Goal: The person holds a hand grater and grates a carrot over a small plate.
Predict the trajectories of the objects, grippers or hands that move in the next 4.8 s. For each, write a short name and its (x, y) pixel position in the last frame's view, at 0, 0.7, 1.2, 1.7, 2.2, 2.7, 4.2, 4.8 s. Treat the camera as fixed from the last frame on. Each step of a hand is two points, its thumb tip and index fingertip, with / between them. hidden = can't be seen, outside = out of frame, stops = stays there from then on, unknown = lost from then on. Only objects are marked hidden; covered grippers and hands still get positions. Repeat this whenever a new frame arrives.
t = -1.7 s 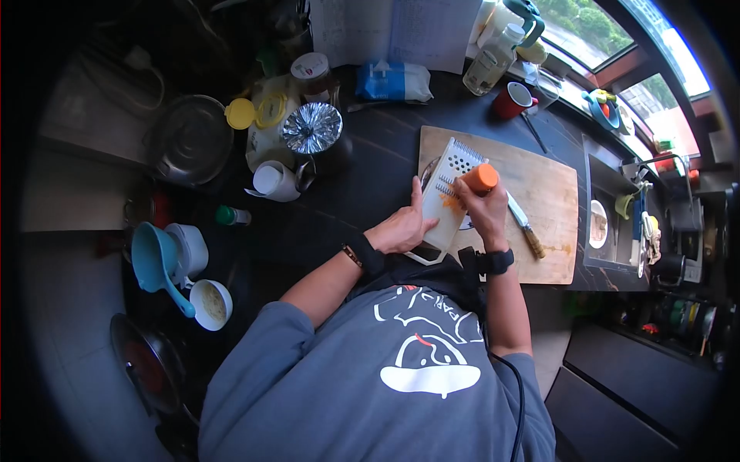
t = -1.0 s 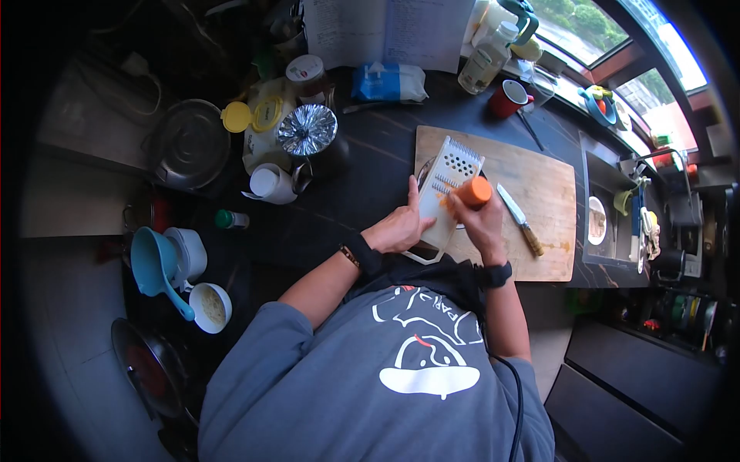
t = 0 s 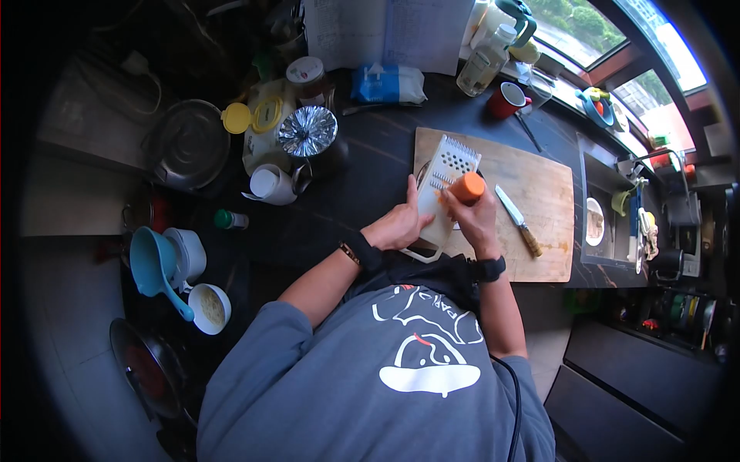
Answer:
orange carrot piece: (467, 188) (478, 176) (475, 178) (467, 194) (467, 185) (470, 179) (475, 171) (461, 195)
right hand: (444, 193)/(457, 184) (458, 177)/(473, 169) (454, 181)/(470, 173) (446, 197)/(462, 186) (447, 190)/(462, 180) (449, 183)/(466, 173) (457, 175)/(472, 165) (444, 199)/(458, 184)

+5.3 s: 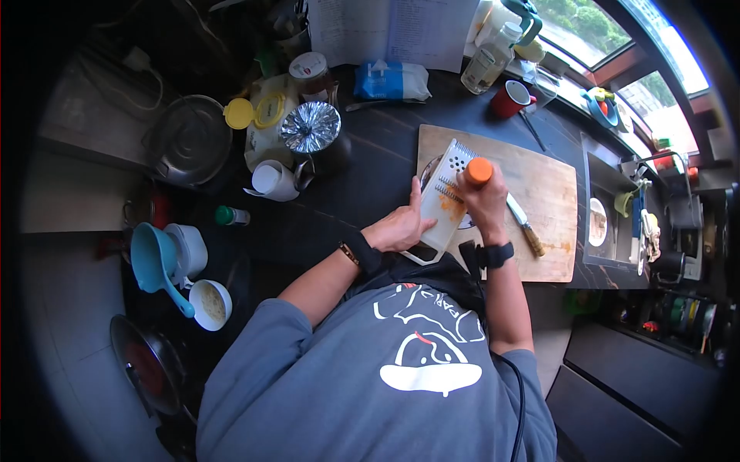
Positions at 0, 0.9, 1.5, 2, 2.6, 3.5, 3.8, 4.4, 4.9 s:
orange carrot piece: (478, 173) (468, 191) (474, 182) (476, 174) (467, 185) (472, 183) (473, 184) (475, 182) (467, 191)
right hand: (460, 178)/(475, 170) (449, 192)/(465, 180) (456, 185)/(471, 175) (459, 176)/(474, 166) (450, 188)/(465, 175) stops

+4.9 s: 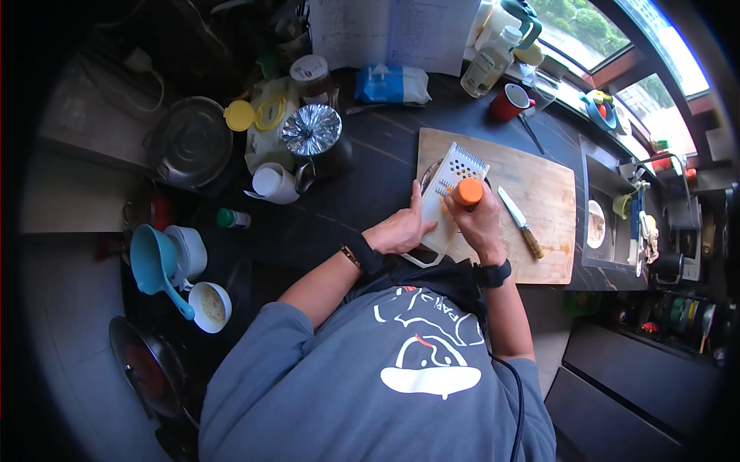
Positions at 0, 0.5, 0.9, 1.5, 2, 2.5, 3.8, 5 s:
orange carrot piece: (467, 194) (475, 181) (469, 187) (470, 195) (461, 207) (475, 186) (470, 195) (474, 193)
right hand: (450, 193)/(466, 181) (455, 185)/(471, 173) (450, 192)/(463, 183) (450, 198)/(466, 186) (443, 207)/(458, 196) (455, 189)/(470, 179) (459, 200)/(469, 185) (455, 196)/(470, 184)

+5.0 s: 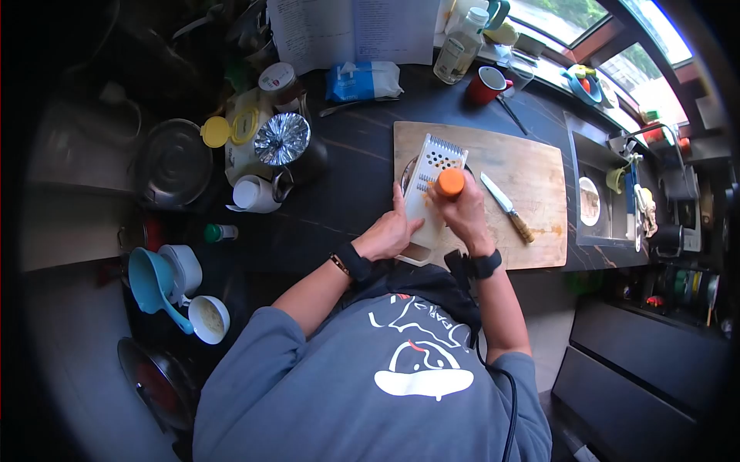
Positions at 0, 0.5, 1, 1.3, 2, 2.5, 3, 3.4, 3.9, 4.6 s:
orange carrot piece: (450, 184) (458, 164) (458, 173) (451, 170) (453, 169) (461, 163) (449, 190) (448, 189) (460, 167) (448, 178)
right hand: (430, 189)/(445, 175) (441, 172)/(453, 159) (440, 180)/(453, 166) (435, 177)/(448, 164) (437, 174)/(451, 162) (445, 167)/(457, 155) (433, 196)/(445, 180) (433, 196)/(442, 181) (443, 177)/(454, 166) (433, 188)/(445, 175)

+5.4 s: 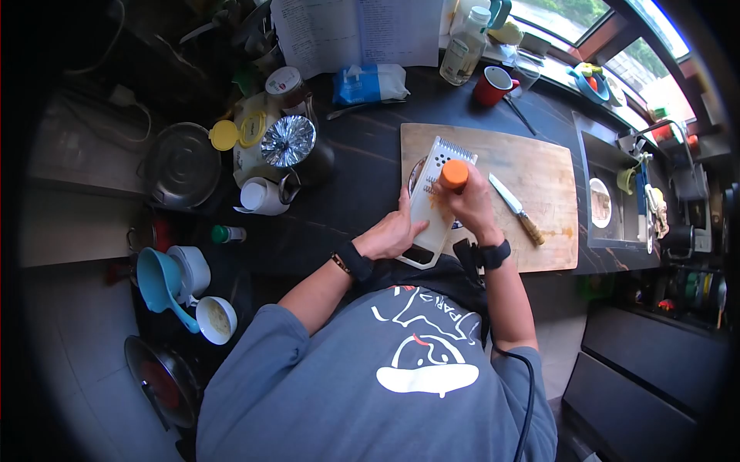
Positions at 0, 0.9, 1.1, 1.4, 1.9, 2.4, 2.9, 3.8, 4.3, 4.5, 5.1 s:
orange carrot piece: (453, 176) (467, 172) (464, 181) (466, 174) (459, 188) (456, 190) (460, 175) (454, 201) (462, 179) (455, 200) (467, 171)
right hand: (437, 186)/(449, 171) (449, 177)/(465, 157) (447, 185)/(459, 170) (451, 178)/(461, 163) (444, 194)/(452, 178) (441, 192)/(447, 182) (446, 177)/(453, 167) (440, 199)/(447, 190) (445, 183)/(453, 172) (440, 199)/(447, 187) (452, 170)/(461, 160)

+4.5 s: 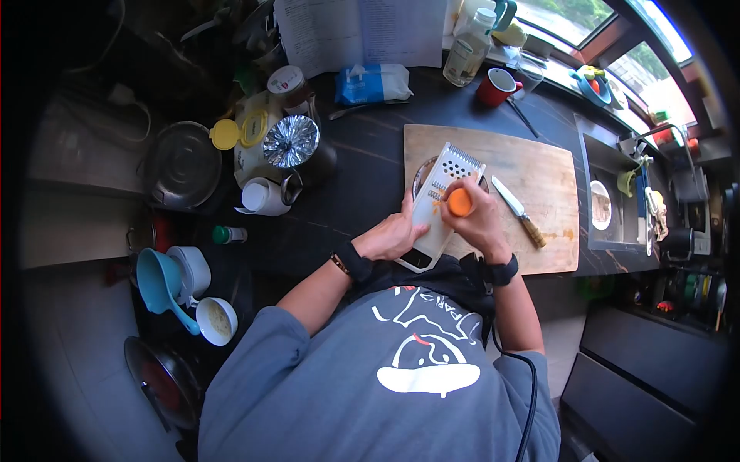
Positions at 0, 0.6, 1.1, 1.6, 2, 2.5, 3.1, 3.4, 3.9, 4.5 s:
orange carrot piece: (459, 203) (472, 174) (459, 197) (463, 195) (469, 184) (461, 194) (470, 176) (462, 193) (465, 173) (448, 200)
right hand: (444, 202)/(452, 190) (457, 173)/(466, 163) (446, 198)/(453, 185) (450, 193)/(458, 180) (456, 185)/(464, 173) (446, 194)/(455, 185) (454, 175)/(464, 167) (443, 195)/(451, 183) (448, 175)/(457, 165) (433, 197)/(443, 183)

